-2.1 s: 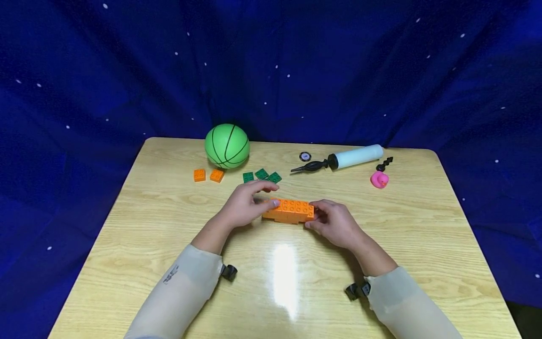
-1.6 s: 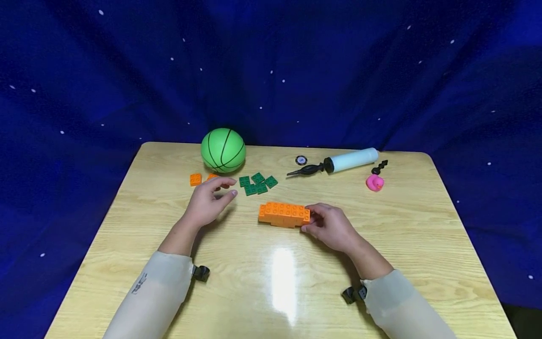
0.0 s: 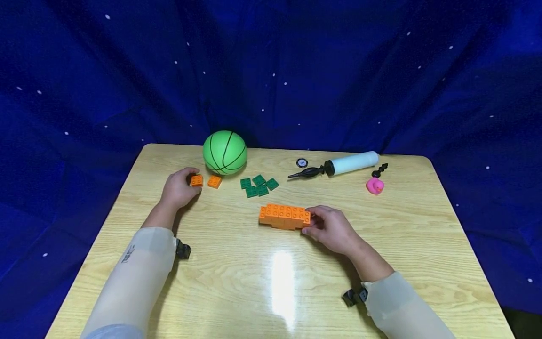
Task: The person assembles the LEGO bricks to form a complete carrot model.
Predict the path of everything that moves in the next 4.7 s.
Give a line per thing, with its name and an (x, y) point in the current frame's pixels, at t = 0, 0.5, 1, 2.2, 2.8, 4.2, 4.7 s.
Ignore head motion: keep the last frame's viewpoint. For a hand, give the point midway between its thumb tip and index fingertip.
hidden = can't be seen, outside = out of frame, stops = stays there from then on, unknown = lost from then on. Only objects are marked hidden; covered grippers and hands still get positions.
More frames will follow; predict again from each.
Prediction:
small orange LEGO brick: (196, 181) (197, 182) (199, 183) (214, 180) (236, 186) (279, 207) (280, 208)
left hand: (206, 178) (207, 179) (208, 181) (224, 181) (244, 187) (285, 208) (286, 208)

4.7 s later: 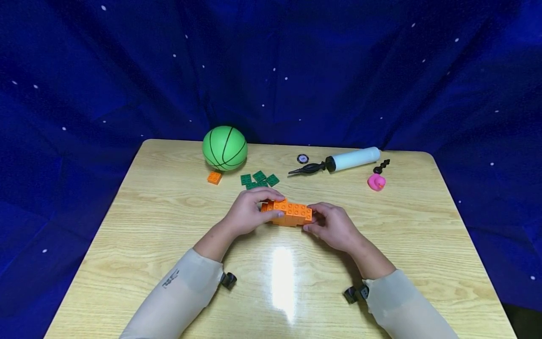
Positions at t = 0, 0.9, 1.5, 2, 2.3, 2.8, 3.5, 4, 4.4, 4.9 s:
left hand: (287, 205) (287, 206) (283, 204) (265, 195) (249, 187) (230, 178) (222, 177) (218, 176) (219, 181) (226, 185)

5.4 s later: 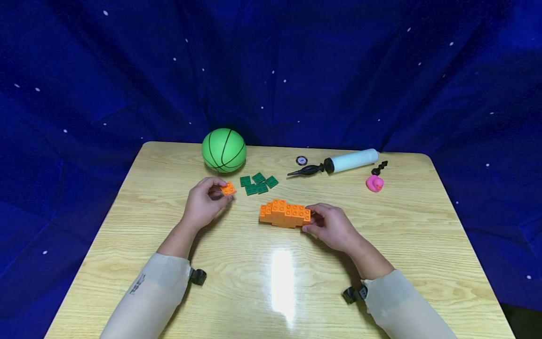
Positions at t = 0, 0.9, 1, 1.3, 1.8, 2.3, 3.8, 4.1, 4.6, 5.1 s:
small orange LEGO brick: (228, 189) (263, 195) (267, 196) (279, 199) (291, 205) stops
left hand: (234, 191) (266, 198) (269, 199) (281, 202) (292, 208) (293, 210) (296, 212) (296, 209) (284, 200) (267, 191)

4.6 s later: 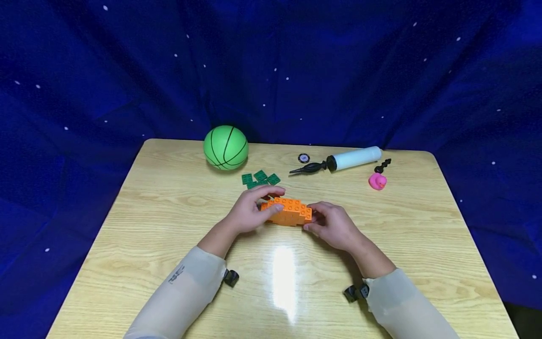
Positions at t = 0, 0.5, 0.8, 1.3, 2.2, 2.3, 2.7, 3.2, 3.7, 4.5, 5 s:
green LEGO brick: (252, 186) (252, 186) (252, 186) (253, 187) (253, 189) (253, 189) (252, 190) (251, 190) (255, 189) (268, 196) (275, 202)
left hand: (287, 198) (269, 189) (262, 186) (259, 186) (259, 189) (259, 190) (258, 190) (258, 190) (260, 191) (272, 200) (279, 205)

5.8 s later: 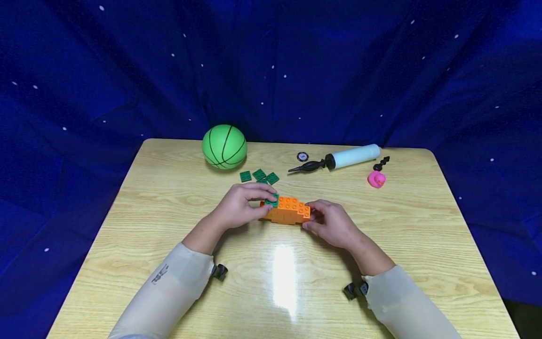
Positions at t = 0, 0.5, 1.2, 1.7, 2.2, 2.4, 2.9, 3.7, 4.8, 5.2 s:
green LEGO brick: (273, 178) (273, 178) (273, 178) (273, 178) (273, 178) (273, 178) (273, 178) (273, 179) (289, 188) (296, 190)
right hand: (305, 213) (306, 214) (306, 214) (305, 213) (306, 204) (302, 196) (288, 183) (275, 177) (290, 188) (297, 191)

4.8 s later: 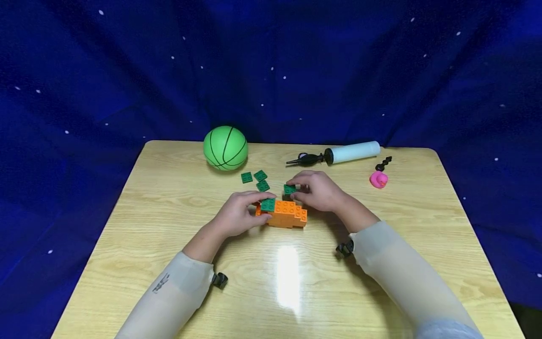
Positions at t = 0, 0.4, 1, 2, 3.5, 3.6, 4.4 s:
green LEGO brick: (290, 189) (296, 192) (298, 199) (296, 206) stops
left hand: (277, 206) (277, 206) (278, 206) (278, 206) (277, 206) (277, 206) (265, 192)
right hand: (291, 189) (298, 192) (300, 199) (297, 207) (303, 214) stops

